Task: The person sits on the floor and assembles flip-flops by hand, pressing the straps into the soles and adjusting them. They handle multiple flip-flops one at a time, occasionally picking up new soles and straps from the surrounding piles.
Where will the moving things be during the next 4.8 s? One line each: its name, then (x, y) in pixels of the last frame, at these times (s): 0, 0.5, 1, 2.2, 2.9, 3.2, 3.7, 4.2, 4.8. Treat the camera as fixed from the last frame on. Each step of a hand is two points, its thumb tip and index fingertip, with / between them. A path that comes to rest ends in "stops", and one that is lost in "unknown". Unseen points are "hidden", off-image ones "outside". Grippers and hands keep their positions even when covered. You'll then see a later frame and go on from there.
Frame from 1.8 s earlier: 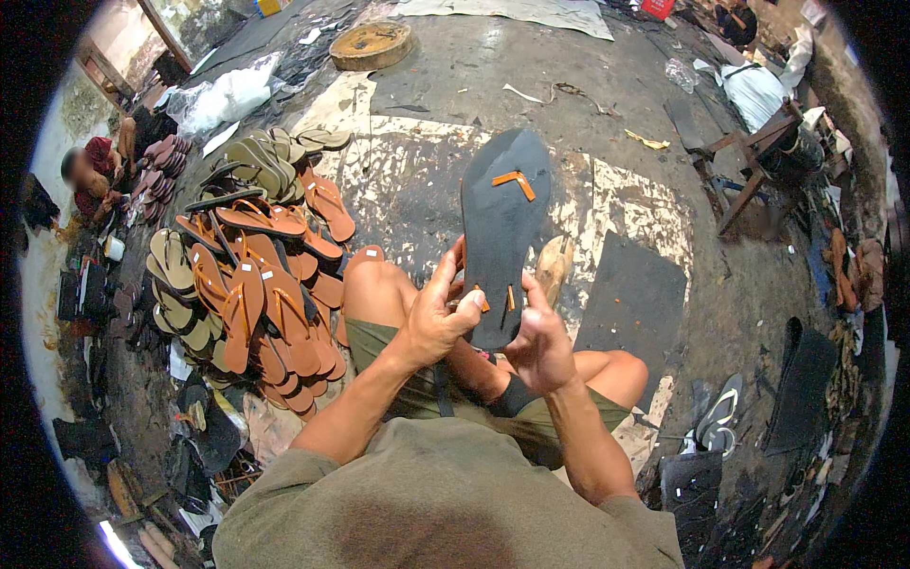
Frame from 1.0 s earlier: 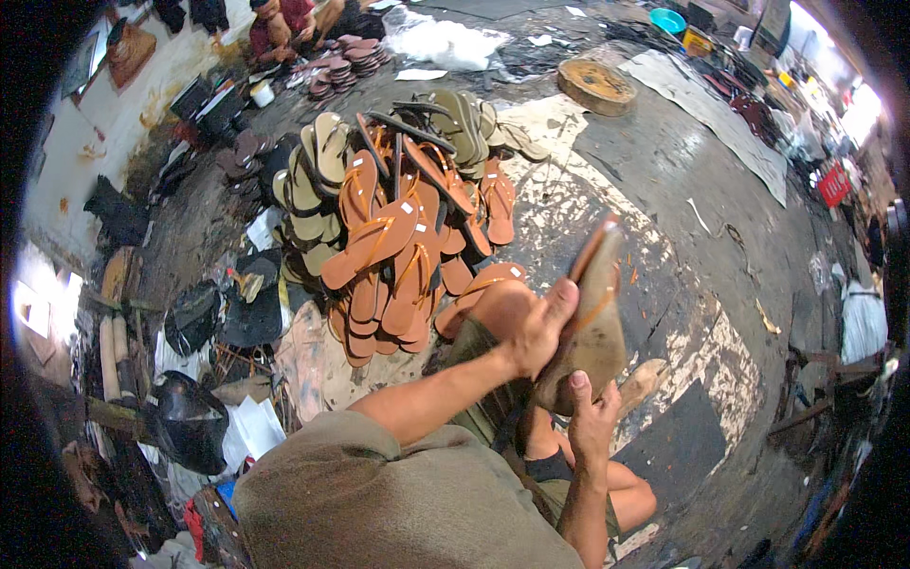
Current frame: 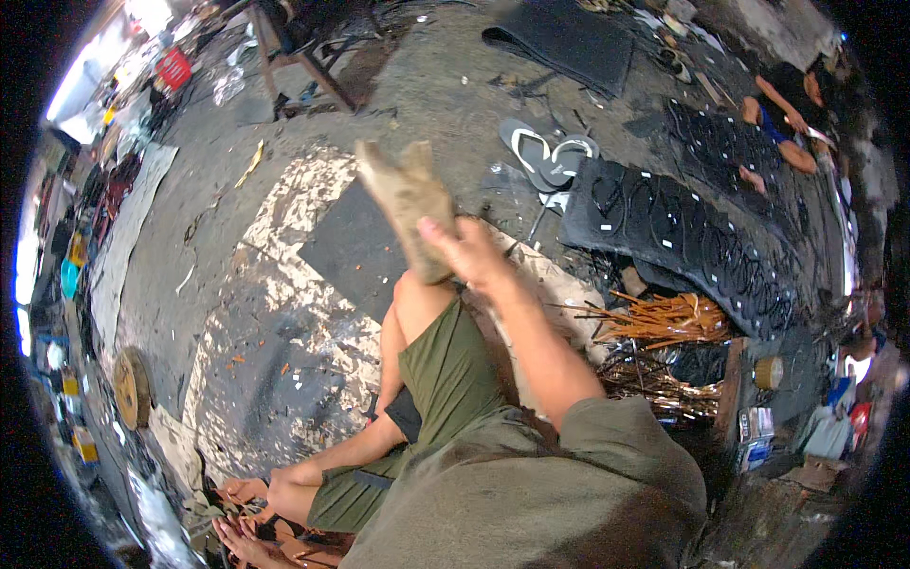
wooden shoe last: (400, 211) (550, 281) stops
wooden shoe last: (425, 182) (571, 248) stops
grey flip-flop with white straps: (529, 152) (529, 152) (491, 157) (393, 216) (366, 192) (366, 192) (366, 192) hidden hidden
grey flip-flop with white straps: (572, 156) (572, 156) (534, 155) (484, 175) (484, 175) (484, 175) (484, 175) hidden hidden
left hand: (220, 520)/(212, 516) (181, 485)/(179, 477) (257, 548)/(255, 543) (368, 208)/(365, 195) (318, 115)/(323, 120) (247, 166)/(271, 164) (269, 55)/(276, 65) (226, 110)/(239, 117) outside
right hand: (424, 227)/(426, 233) (550, 163)/(570, 164) (507, 179)/(516, 170) (476, 321)/(478, 297) (451, 295)/(458, 305) (456, 288)/(467, 302) (522, 224)/(534, 228) (558, 149)/(568, 163) (613, 22)/(612, 37)

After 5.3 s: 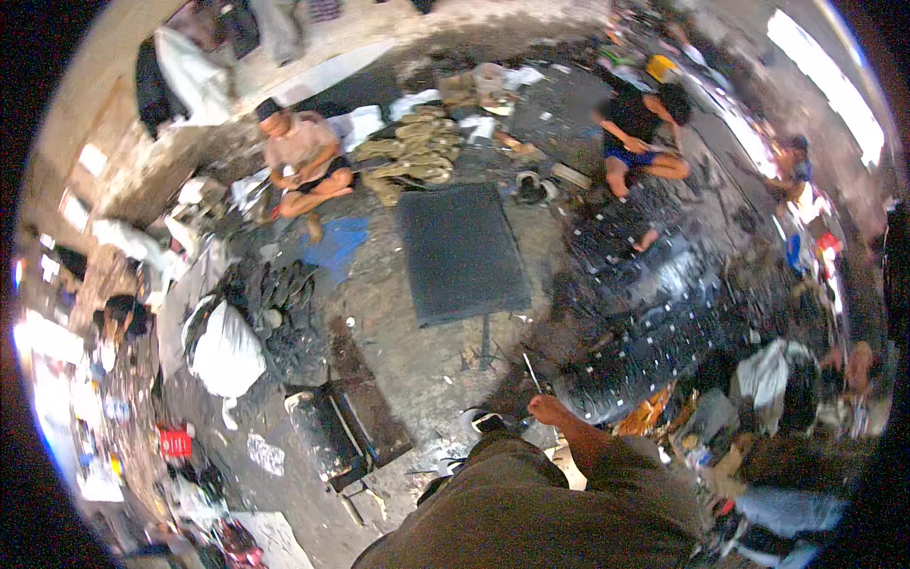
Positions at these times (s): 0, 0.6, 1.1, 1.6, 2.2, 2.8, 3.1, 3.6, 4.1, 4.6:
left hand: (407, 512)/(407, 509) (410, 528)/(410, 523) (434, 548)/(433, 546) (404, 528)/(407, 526) (433, 534)/(437, 535) (534, 454)/(532, 446) (550, 439)/(551, 435) (544, 424)/(536, 418) (561, 438)/(561, 434) (576, 488)/(573, 486)
right hand: (525, 409)/(531, 409) (506, 389)/(510, 388) (463, 404)/(464, 400) (424, 410)/(427, 413) (350, 438)/(353, 437) (410, 531)/(410, 529) (447, 554)/(446, 552) (460, 554)/(457, 551) (413, 525)/(411, 520) (385, 449)/(385, 444)

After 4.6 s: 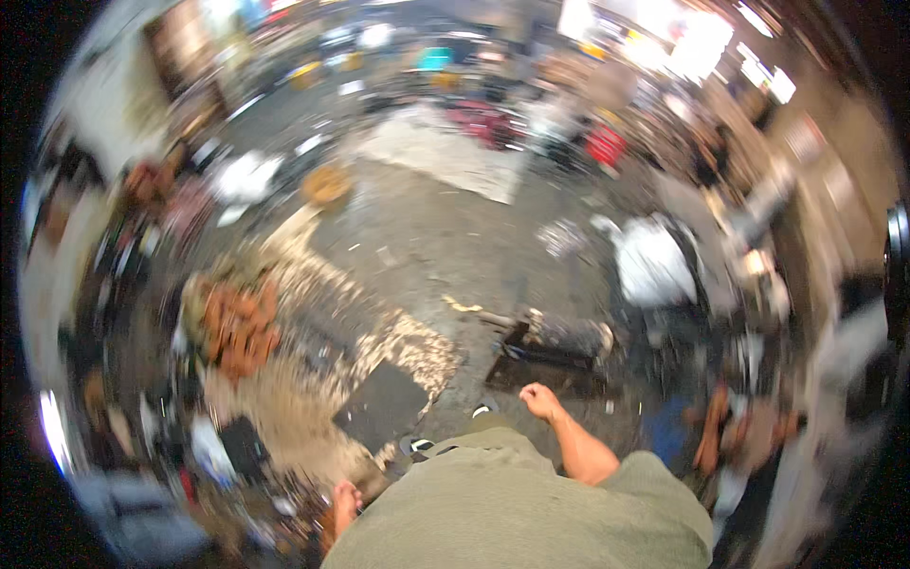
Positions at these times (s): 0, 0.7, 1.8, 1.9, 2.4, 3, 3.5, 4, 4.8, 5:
left hand: (349, 479)/(352, 479) (464, 339)/(464, 334) (493, 301)/(492, 304) (511, 313)/(512, 315) (438, 320)/(439, 317) (462, 318)/(465, 320) (441, 312)/(445, 313) (445, 315)/(450, 323) (479, 339)/(481, 341) (500, 354)/(499, 354)
right hand: (520, 395)/(521, 394) (562, 452)/(559, 456) (448, 473)/(444, 477) (442, 472)/(438, 474) (469, 470)/(466, 471) (449, 471)/(446, 474) (463, 467)/(460, 470) (450, 469)/(450, 475) (488, 492)/(485, 496) (465, 505)/(461, 507)

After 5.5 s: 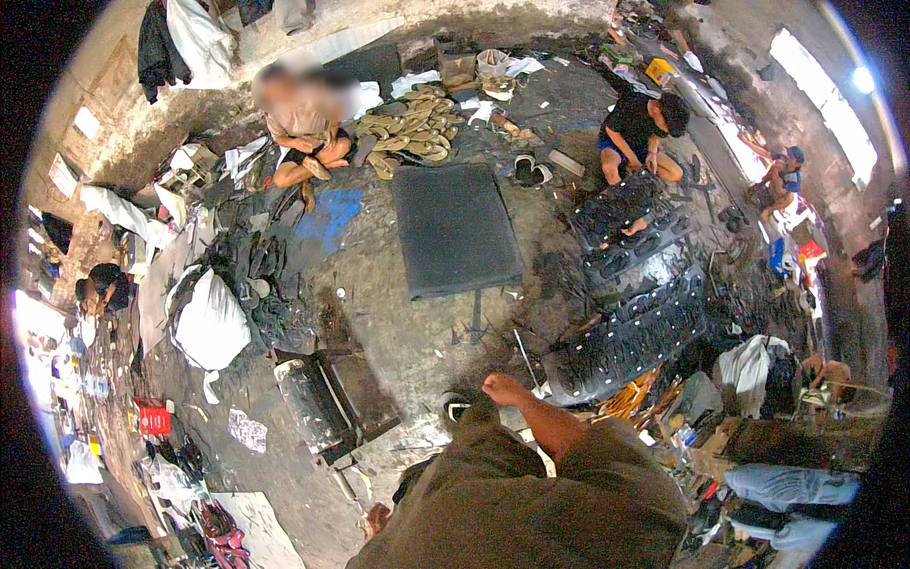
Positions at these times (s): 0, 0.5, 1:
left hand: (377, 497)/(382, 492) (395, 505)/(392, 498) outside
right hand: (482, 387)/(488, 389) (443, 395)/(449, 392) (429, 478)/(431, 473)

